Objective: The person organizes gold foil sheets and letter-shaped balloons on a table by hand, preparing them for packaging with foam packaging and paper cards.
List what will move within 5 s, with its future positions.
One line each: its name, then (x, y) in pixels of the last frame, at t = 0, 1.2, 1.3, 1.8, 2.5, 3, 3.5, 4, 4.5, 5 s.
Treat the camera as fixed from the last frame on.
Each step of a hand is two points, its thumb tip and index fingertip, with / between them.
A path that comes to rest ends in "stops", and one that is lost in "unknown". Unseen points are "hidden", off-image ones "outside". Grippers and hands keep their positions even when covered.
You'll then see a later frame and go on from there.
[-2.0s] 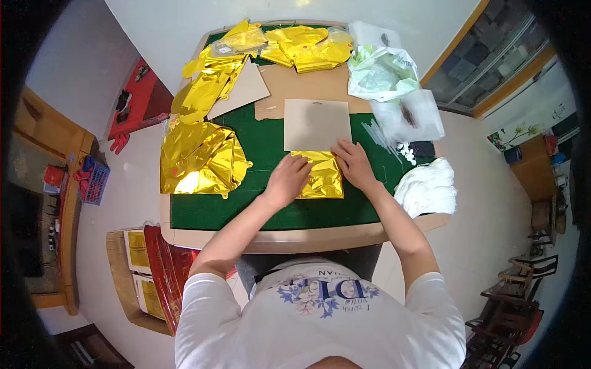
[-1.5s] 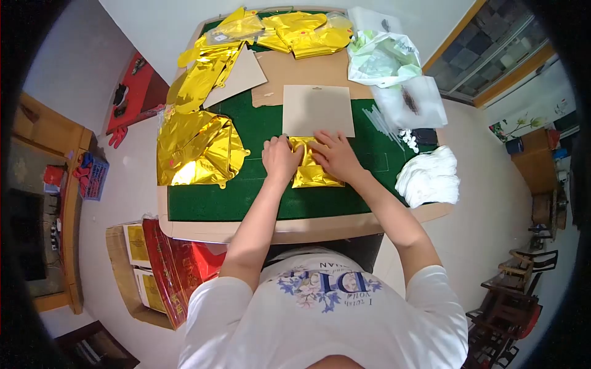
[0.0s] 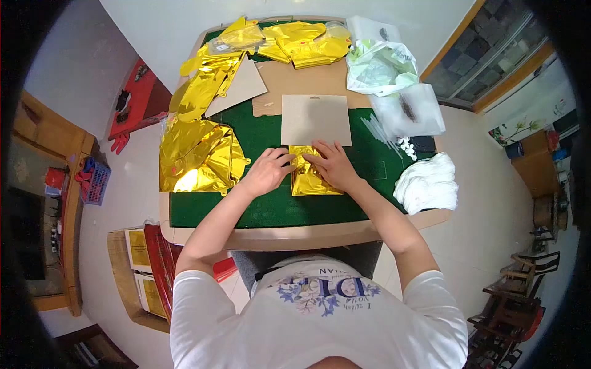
folded gold foil balloon: (316, 171) (315, 171) (316, 170) (316, 170) (318, 169) (318, 166) (317, 139) (316, 122) stops
left hand: (285, 171)/(295, 163) (294, 175)/(295, 167) (293, 175)/(295, 167) (289, 167)/(295, 158) (292, 161)/(299, 152) (292, 158)/(300, 151) (296, 147)/(298, 141) (295, 137)/(292, 136) (293, 132)/(291, 131) (294, 123)/(288, 125)
right hand: (316, 165)/(306, 156) (316, 166)/(306, 156) (316, 166)/(306, 156) (316, 165)/(305, 156) (330, 152)/(320, 141) (348, 154)/(336, 143) (340, 153)/(339, 142) (336, 142)/(340, 139) (343, 133)/(347, 131) (322, 130)/(324, 115)

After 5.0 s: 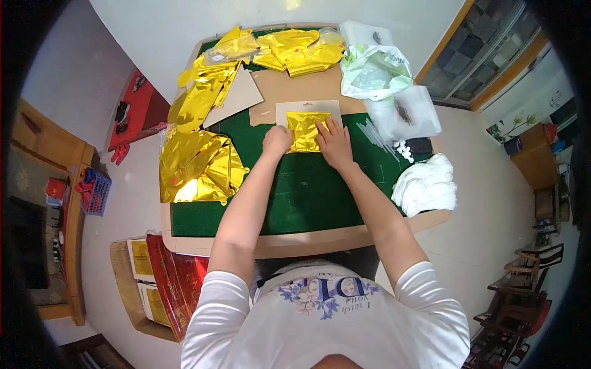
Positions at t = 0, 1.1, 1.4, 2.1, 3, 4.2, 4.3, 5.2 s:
left hand: (290, 131)/(285, 134) (284, 163)/(283, 148) (279, 136)/(270, 129) (287, 142)/(284, 146) (311, 140)/(306, 123) (317, 143)/(306, 122) stops
right hand: (318, 137)/(319, 122) (317, 139)/(317, 124) (316, 139)/(317, 124) (314, 139)/(315, 125) (325, 131)/(324, 120) (342, 143)/(350, 141) (342, 143)/(350, 142) (328, 166)/(326, 147)

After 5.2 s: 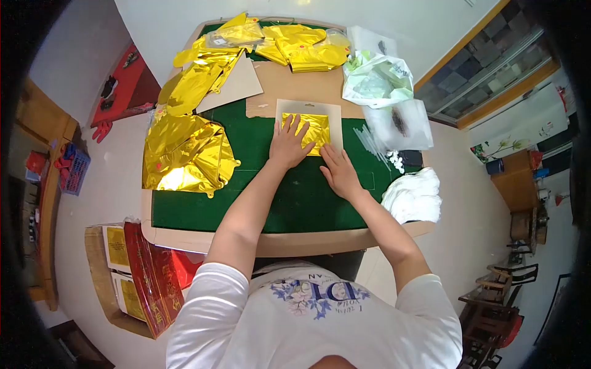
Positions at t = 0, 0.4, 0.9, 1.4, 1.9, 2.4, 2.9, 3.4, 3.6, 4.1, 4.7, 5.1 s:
left hand: (313, 144)/(306, 122) (311, 134)/(297, 114) (324, 134)/(325, 119) (321, 132)/(325, 121) (324, 133)/(325, 118) (324, 131)/(320, 113) (305, 137)/(300, 117) (305, 137)/(299, 118) unknown
right hand: (323, 168)/(323, 149) (322, 168)/(323, 149) (322, 168)/(323, 148) (323, 169)/(323, 149) (322, 168)/(323, 149) (323, 168)/(323, 149) (336, 129)/(337, 128) (327, 118)/(330, 122) (331, 116)/(333, 120) (331, 113)/(331, 113) (332, 129)/(330, 116) (337, 125)/(347, 124)

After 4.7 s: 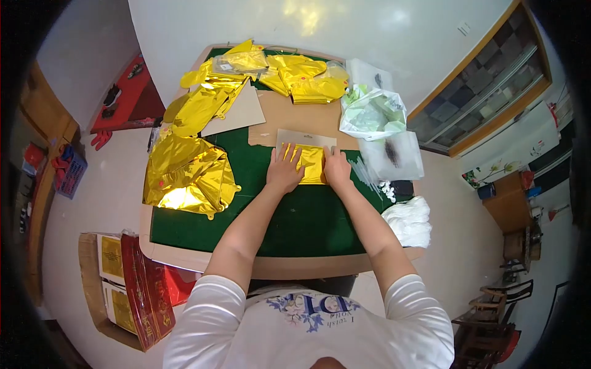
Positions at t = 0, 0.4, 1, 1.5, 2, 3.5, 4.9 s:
brown paper card with hang slot: (306, 158) (307, 157) (327, 133) (350, 213) (328, 214) (313, 186) (313, 184)
right hand: (329, 160)/(327, 148) (333, 156)/(342, 155) (356, 135)/(358, 137) (345, 242)/(341, 242) (358, 243)/(343, 224) (323, 215)/(309, 202) (350, 228)/(347, 218)

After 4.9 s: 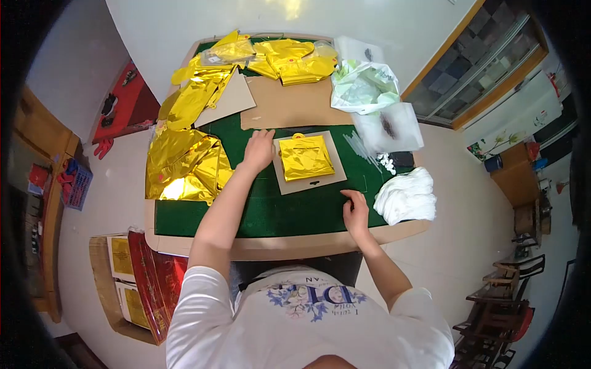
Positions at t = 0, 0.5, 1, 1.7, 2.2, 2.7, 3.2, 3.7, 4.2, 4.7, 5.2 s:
folded gold foil balloon: (306, 158) (316, 170) (310, 171) (306, 179) stops
brown paper card with hang slot: (308, 161) (318, 170) (312, 173) (305, 176) stops
left hand: (271, 144)/(272, 132) (286, 198)/(287, 190) (269, 164)/(276, 151) (274, 165)/(276, 156) (280, 162)/(279, 158) (282, 160)/(282, 157) (280, 165)/(282, 157) (282, 161)/(282, 159) (286, 160)/(282, 151) (282, 160)/(273, 151) (283, 160)/(277, 149)
right hand: (349, 203)/(344, 192) (351, 187)/(353, 171) (350, 186)/(349, 170) (331, 175)/(329, 161) (323, 172)/(318, 159) (304, 175)/(300, 160) stops

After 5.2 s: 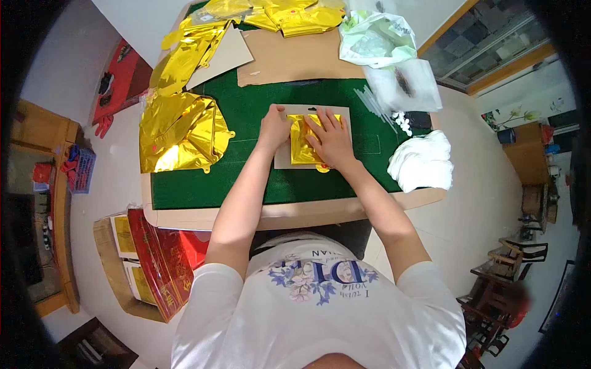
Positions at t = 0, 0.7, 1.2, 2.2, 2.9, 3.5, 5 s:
left hand: (287, 118)/(279, 106) (277, 121)/(278, 111) (291, 114)/(291, 115) (293, 118)/(294, 119) (286, 113)/(286, 120) (286, 119)/(282, 113) (320, 138)/(317, 113)
right hand: (308, 137)/(307, 117) (312, 134)/(308, 116) (309, 136)/(307, 115) (306, 140)/(304, 117) (306, 140)/(303, 118) (306, 140)/(304, 119) (342, 149)/(343, 130)

